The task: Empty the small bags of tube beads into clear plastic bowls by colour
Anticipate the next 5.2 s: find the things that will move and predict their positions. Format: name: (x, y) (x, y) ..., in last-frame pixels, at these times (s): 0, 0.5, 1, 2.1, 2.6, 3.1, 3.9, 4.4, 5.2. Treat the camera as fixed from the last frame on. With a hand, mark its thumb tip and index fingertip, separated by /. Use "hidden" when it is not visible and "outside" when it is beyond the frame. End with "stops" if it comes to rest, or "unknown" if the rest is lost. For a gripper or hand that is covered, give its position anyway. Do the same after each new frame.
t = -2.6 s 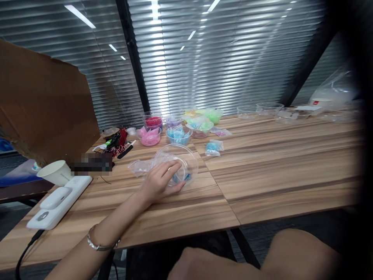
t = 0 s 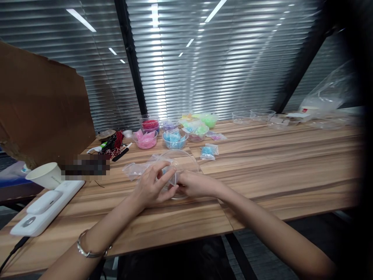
left hand: (173, 185)/(177, 170) (174, 186)/(178, 171) (175, 186)/(178, 173) (175, 183)/(173, 165) (175, 177)/(170, 163) (174, 176)/(168, 160) stops
right hand: (177, 188)/(174, 191) (176, 188)/(173, 190) (177, 187)/(169, 191) (176, 161)/(176, 162) (175, 161)/(175, 161) (174, 162)/(171, 162) (176, 162)/(169, 159) stops

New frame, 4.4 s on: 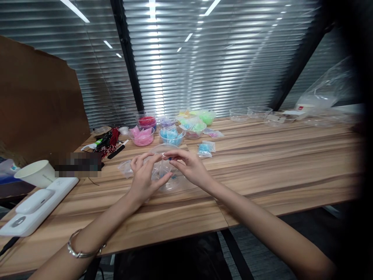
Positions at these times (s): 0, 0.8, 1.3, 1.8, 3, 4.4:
right hand: (171, 161)/(164, 155) (171, 161)/(164, 154) (171, 161)/(165, 154) (170, 162)/(166, 158) (174, 173)/(164, 168) (176, 179)/(173, 185)

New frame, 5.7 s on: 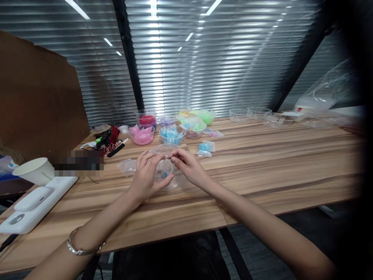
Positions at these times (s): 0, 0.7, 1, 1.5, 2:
left hand: (171, 174)/(166, 156) (169, 173)/(165, 155) (168, 172)/(164, 155) (169, 173)/(165, 155) (166, 169)/(159, 152)
right hand: (173, 157)/(169, 159) (172, 159)/(166, 158) (174, 159)/(167, 159) (173, 159)/(167, 157) (168, 170)/(160, 153)

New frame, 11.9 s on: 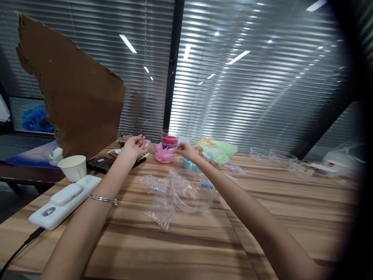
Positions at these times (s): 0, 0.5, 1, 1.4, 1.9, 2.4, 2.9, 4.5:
empty clear plastic bowl: (192, 192) (192, 192) (192, 192) (192, 192) (207, 191) (207, 191) (204, 191) (198, 192)
left hand: (143, 139)/(142, 134) (132, 133)/(135, 135) unknown
right hand: (175, 150)/(176, 150) (168, 144)/(168, 146) (205, 166)/(199, 162) (207, 186)/(203, 171) (221, 179)/(217, 174) (223, 179)/(218, 176) (216, 180)/(219, 175) (208, 185)/(207, 183)

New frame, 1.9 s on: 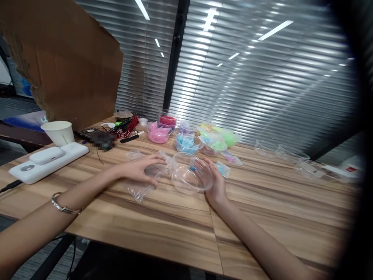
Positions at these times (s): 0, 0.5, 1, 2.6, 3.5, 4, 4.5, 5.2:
empty clear plastic bowl: (191, 173) (192, 174) (190, 174) (183, 174) (173, 168) (156, 145) (186, 178) (186, 178)
clear bowl of light blue bead bags: (188, 144) (188, 144) (188, 144) (188, 144) (190, 151) (201, 147) (207, 148) (202, 149)
left hand: (155, 183)/(168, 163) (158, 175)/(166, 161) (159, 174)/(156, 168) (160, 168)/(161, 161) (165, 182)/(170, 175) (158, 160)/(158, 160) (138, 193)/(163, 155) (158, 173)/(172, 161)
right hand: (209, 163)/(207, 159) (212, 164)/(208, 161) (205, 165)/(210, 161) (197, 169)/(196, 167) (198, 160)/(195, 154) (210, 160)/(211, 157) (216, 158)/(217, 156) (212, 160)/(213, 157)

